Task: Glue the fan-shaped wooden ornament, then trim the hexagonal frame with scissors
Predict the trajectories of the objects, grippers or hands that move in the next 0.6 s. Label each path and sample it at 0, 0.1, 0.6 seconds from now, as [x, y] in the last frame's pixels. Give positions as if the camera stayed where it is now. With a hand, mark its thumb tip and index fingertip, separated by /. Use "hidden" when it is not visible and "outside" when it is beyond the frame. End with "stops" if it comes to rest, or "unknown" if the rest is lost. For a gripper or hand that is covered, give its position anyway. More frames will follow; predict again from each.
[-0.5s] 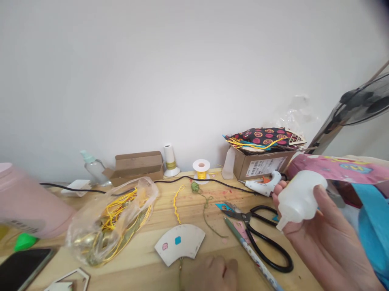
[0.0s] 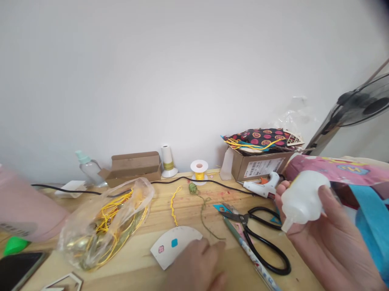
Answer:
white plastic glue bottle: [304, 198] [295, 200] [259, 213]
left hand: [221, 273]/[226, 247] [200, 258]/[205, 244] [146, 232]/[143, 238]
right hand: [312, 186]/[296, 175] [302, 185]/[287, 176] [253, 203]/[249, 198]

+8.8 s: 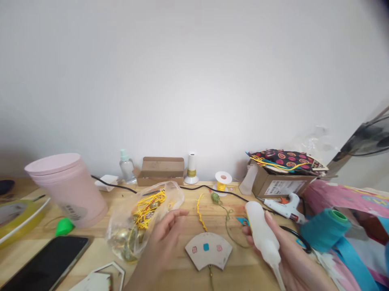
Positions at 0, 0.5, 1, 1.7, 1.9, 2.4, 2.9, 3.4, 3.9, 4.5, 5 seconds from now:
white plastic glue bottle: [263, 234] [237, 204] [238, 200] [238, 227] [250, 231] [288, 225] [286, 248] [288, 213] [292, 213] [271, 218] [255, 229]
left hand: [184, 217]/[188, 214] [183, 246]/[179, 220] [182, 225]/[182, 225] unknown
right hand: [259, 214]/[249, 213] [238, 194]/[236, 203] [234, 193]/[233, 202] [241, 210]/[225, 214] [251, 212]/[237, 218] [276, 233]/[267, 216] [254, 265]/[253, 241] [286, 207]/[281, 199] [291, 206]/[280, 200] [259, 220]/[257, 213] [233, 237]/[242, 232]

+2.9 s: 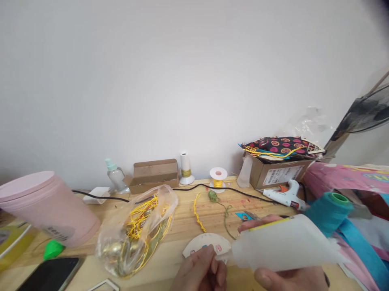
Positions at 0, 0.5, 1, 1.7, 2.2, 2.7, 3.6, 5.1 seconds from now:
white plastic glue bottle: [283, 245] [285, 204] [289, 204] [266, 212] [251, 226] [240, 226] [241, 230] [248, 224]
left hand: [215, 238]/[214, 271] [226, 232]/[229, 228] [237, 230]/[242, 235] [208, 244]/[203, 244] [210, 272]/[220, 266] [214, 276]/[217, 265] [207, 279]/[217, 260] [202, 279]/[219, 248]
right hand: [250, 268]/[248, 241] [281, 199]/[277, 190] [286, 197]/[276, 191] [253, 217]/[253, 208] [228, 239]/[238, 231] [220, 240]/[233, 236] [221, 242]/[233, 237] [226, 237]/[235, 226]

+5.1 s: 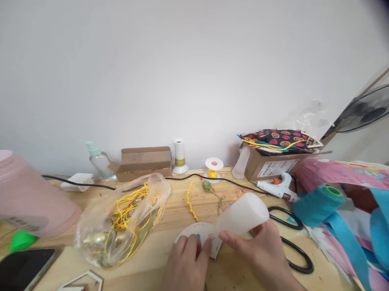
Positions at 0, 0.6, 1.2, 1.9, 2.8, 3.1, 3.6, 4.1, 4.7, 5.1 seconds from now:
white plastic glue bottle: [244, 215] [236, 226] [239, 222] [238, 221] [239, 222] [237, 222] stops
left hand: [192, 267]/[211, 237] [193, 273]/[209, 255] [198, 265]/[210, 245] [199, 263]/[210, 244] [198, 269]/[210, 246] [196, 273]/[210, 249] [199, 267]/[210, 244] [199, 265]/[210, 252] [199, 272]/[211, 245] [198, 267]/[210, 243]
right hand: [221, 229]/[230, 217] [215, 242]/[226, 230] [217, 235]/[227, 223] [217, 236]/[226, 223] [217, 235]/[227, 223] [216, 236]/[225, 225] [217, 235]/[227, 222] [215, 239]/[226, 232] [217, 234]/[228, 223] [217, 233]/[226, 222]

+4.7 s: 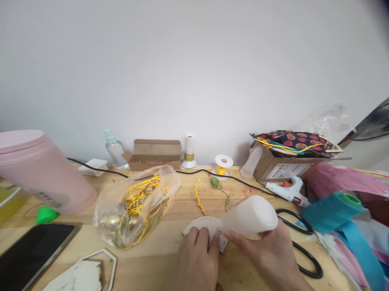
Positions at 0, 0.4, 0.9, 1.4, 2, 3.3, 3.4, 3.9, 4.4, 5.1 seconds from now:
white plastic glue bottle: [250, 217] [248, 216] [272, 200] [266, 203] [264, 202] [277, 201] [278, 201] [279, 201] [265, 204] [259, 207]
left hand: [205, 262]/[217, 238] [204, 258]/[216, 237] [202, 255]/[214, 236] [198, 272]/[217, 229] [206, 216]/[205, 223] [214, 225]/[217, 224] [216, 225]/[219, 227] [217, 226]/[222, 225] [217, 227]/[222, 229] [220, 224]/[223, 229]
right hand: [228, 227]/[238, 218] [227, 227]/[236, 217] [252, 208]/[259, 200] [251, 208]/[254, 200] [258, 201]/[252, 197] [272, 198]/[262, 191] [274, 197]/[264, 190] [274, 197]/[264, 192] [244, 212]/[254, 201] [237, 213]/[245, 203]

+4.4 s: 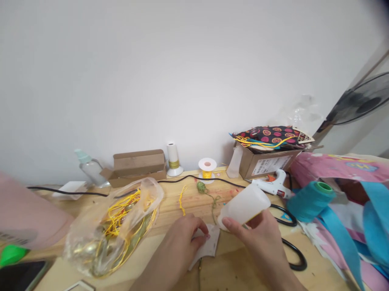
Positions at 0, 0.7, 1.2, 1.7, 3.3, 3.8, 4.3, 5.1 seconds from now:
white plastic glue bottle: [244, 206] [238, 210] [248, 208] [250, 207] [243, 205] [236, 203] [235, 206] [237, 209]
left hand: [202, 237]/[208, 237] [204, 233]/[209, 237] [202, 243]/[210, 247] [200, 242]/[205, 234] [178, 258]/[178, 231] [183, 265]/[175, 228] [186, 264]/[178, 230] [190, 251]/[197, 256]
right hand: [224, 218]/[235, 204] [215, 221]/[226, 208] [226, 220]/[236, 204] [227, 219]/[237, 204] [236, 209]/[231, 200] [235, 208]/[230, 196] [239, 204]/[231, 201] [219, 226]/[228, 207]

